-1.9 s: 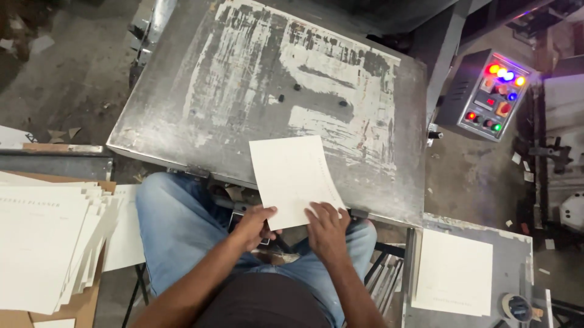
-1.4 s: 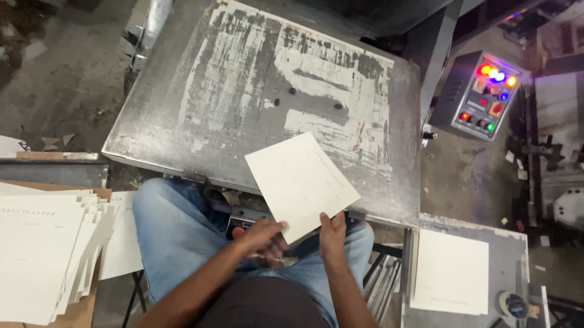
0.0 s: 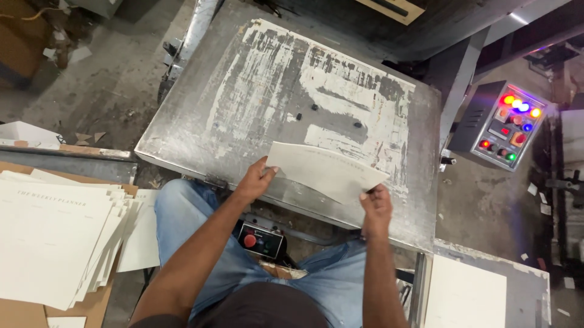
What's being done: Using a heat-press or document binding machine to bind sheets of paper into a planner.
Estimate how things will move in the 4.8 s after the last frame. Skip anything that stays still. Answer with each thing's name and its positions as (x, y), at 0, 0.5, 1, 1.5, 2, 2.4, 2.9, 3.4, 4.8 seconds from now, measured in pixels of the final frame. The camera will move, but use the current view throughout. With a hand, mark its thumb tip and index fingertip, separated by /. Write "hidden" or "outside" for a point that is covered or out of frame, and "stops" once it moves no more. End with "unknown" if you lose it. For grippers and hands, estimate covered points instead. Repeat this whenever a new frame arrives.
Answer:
white planner sheets: (326, 171) (325, 173) (339, 164) (330, 165) (324, 152) stops
left hand: (276, 169)/(278, 159) (274, 173)/(277, 164) (282, 143)/(280, 122) (292, 188)/(289, 181) (288, 174)/(289, 164) (288, 176)/(288, 165) (288, 178)/(287, 164) (286, 178)/(286, 165) (266, 262)/(266, 259)
right hand: (362, 195)/(371, 182) (371, 190)/(370, 176) (380, 201)/(376, 194) (351, 203)/(349, 198) (348, 187)/(344, 185) (351, 182)/(352, 176) (350, 179)/(353, 173) (348, 165)/(354, 158) (328, 161)/(347, 147)

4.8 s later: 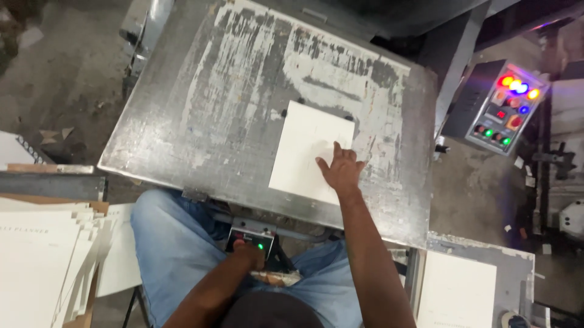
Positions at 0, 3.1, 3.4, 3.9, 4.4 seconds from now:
white planner sheets: (311, 151) (309, 161) (309, 161) (304, 163) (296, 186)
left hand: (257, 268)/(257, 263) (264, 249)/(264, 241) (268, 250)/(269, 245) (265, 244)/(267, 241) (249, 214)/(264, 219)
right hand: (317, 162)/(337, 144) (383, 291)/(384, 288) (365, 214)/(369, 208) (315, 122)/(318, 112) (312, 145)/(310, 137)

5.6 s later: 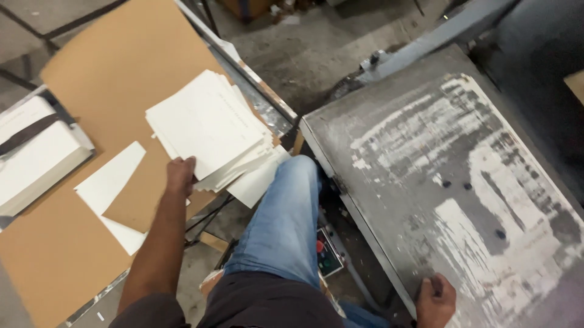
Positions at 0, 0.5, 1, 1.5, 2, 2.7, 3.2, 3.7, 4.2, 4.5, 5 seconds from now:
white planner sheets: (203, 123) hidden hidden hidden hidden hidden (228, 139) stops
white planner sheets: outside outside outside outside outside (450, 270) (424, 263) (464, 261) (462, 258) (460, 254) (472, 261)
right hand: (428, 281)/(437, 278) outside outside outside outside (410, 309)/(415, 303) (411, 318)/(402, 304) (446, 309)/(451, 301) (454, 293)/(473, 289) (462, 295)/(481, 293) (499, 309)/(503, 299)

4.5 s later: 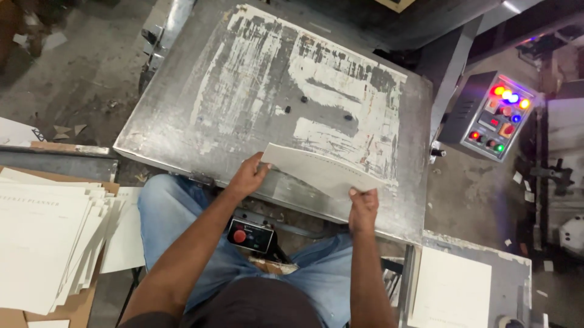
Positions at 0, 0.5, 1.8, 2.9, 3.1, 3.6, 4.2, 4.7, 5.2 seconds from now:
white planner sheets: (321, 170) (322, 174) (314, 150) (313, 151) (311, 150) (311, 146) (312, 149) (335, 96) (335, 96)
left hand: (270, 165)/(271, 155) (269, 168)/(271, 160) (277, 172)/(278, 163) (275, 180)/(272, 162) (267, 182)/(263, 169) (258, 260)/(258, 254) (254, 260)/(257, 256) (263, 272)/(267, 260) (259, 265)/(262, 252)
right hand: (352, 191)/(362, 178) (368, 186)/(367, 176) (342, 183)/(343, 179) (339, 168)/(345, 165) (336, 168)/(347, 166) (331, 166)/(345, 158) (325, 157)/(341, 145) (368, 146)/(381, 135) (379, 270)/(385, 265)

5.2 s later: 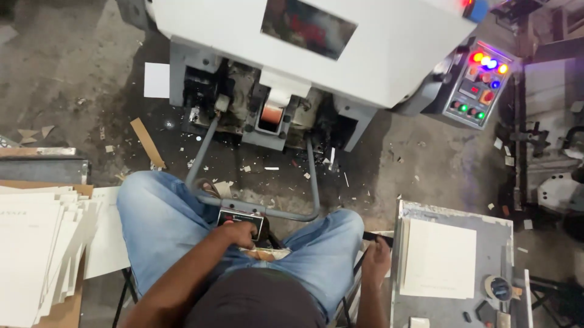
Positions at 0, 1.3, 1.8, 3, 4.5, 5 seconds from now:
white planner sheets: (316, 68) (316, 68) (316, 68) (295, 134) (180, 161) outside
left hand: (252, 249)/(254, 236) (248, 244)/(252, 226) (252, 240)/(253, 229) (253, 218)/(256, 216) (159, 202)/(166, 198) (12, 283)/(13, 276)
right hand: (371, 242)/(377, 237) (323, 323)/(323, 317) (339, 279)/(341, 278) (306, 98)/(305, 89) (323, 193)/(327, 187) (307, 178)/(312, 170)

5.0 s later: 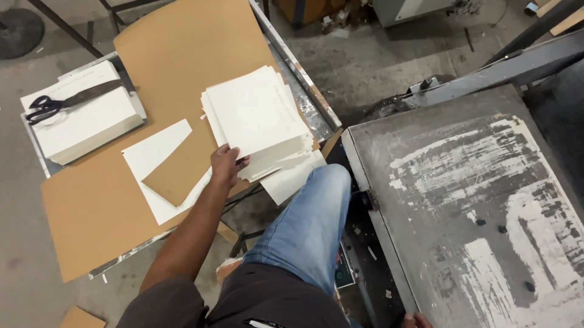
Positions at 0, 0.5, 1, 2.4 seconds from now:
left hand: (238, 148)/(240, 145) (228, 158)/(226, 164) unknown
right hand: (407, 306)/(416, 306) (404, 326)/(413, 326) outside outside

